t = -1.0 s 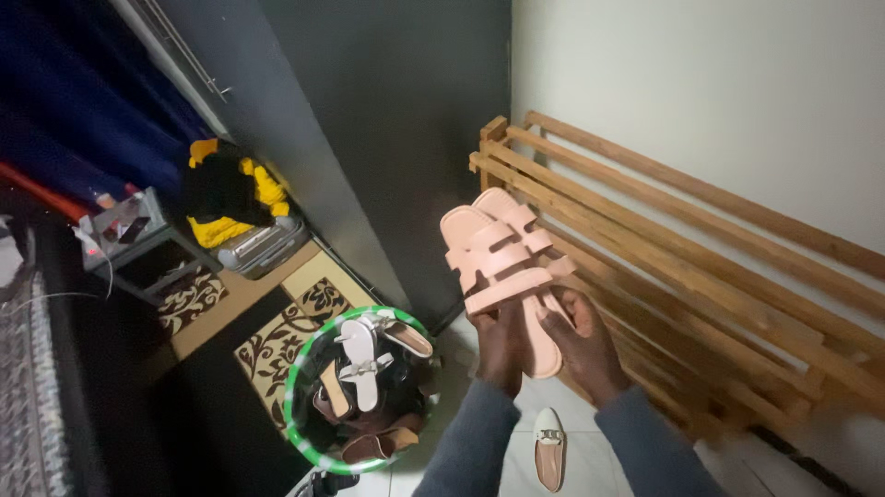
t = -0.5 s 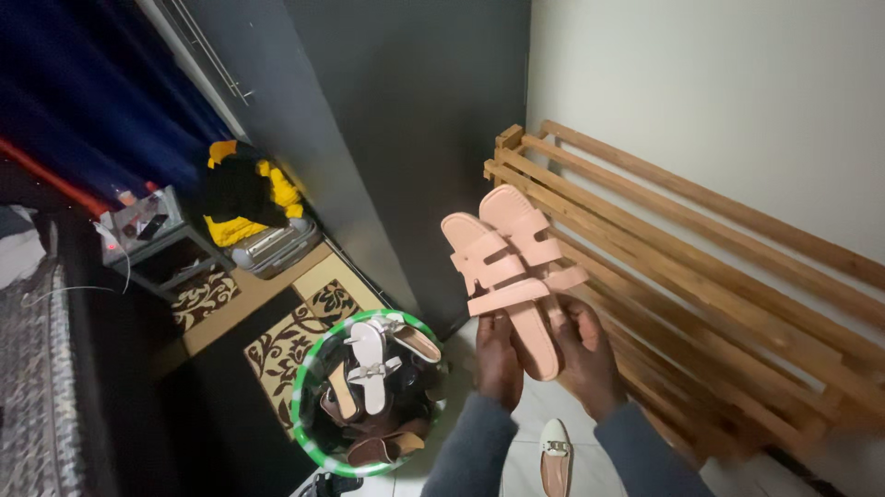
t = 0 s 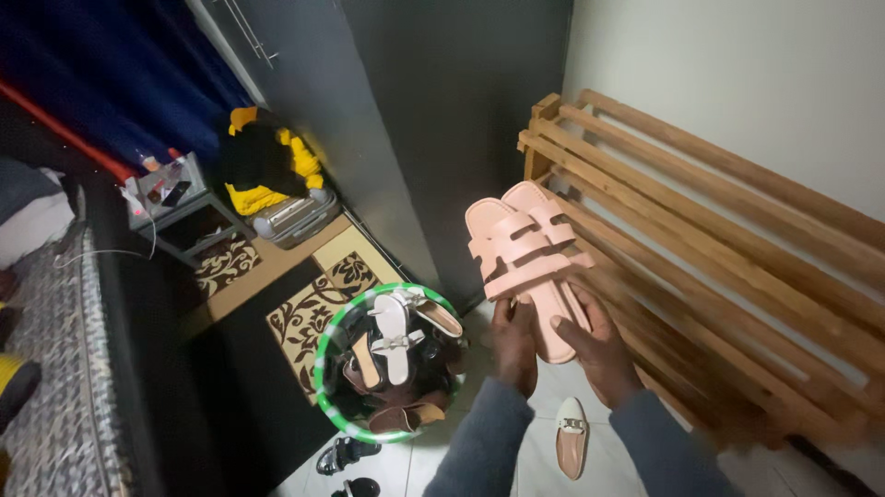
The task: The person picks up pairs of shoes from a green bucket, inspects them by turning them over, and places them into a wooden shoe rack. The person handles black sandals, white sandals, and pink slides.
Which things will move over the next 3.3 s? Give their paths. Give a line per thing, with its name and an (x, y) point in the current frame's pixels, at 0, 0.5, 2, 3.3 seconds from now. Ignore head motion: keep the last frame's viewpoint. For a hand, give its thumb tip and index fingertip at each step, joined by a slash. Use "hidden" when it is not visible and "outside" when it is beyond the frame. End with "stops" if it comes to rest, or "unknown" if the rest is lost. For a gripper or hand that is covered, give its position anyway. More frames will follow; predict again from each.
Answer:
pair of pink slides: (528, 262) (450, 270) (388, 313) (361, 306)
left hand: (527, 305)/(527, 287) (466, 305)/(469, 295) (406, 340)/(398, 350) (417, 230)/(469, 216)
right hand: (558, 320)/(558, 284) (487, 319)/(498, 296) (404, 354)/(402, 333) (547, 215)/(511, 204)

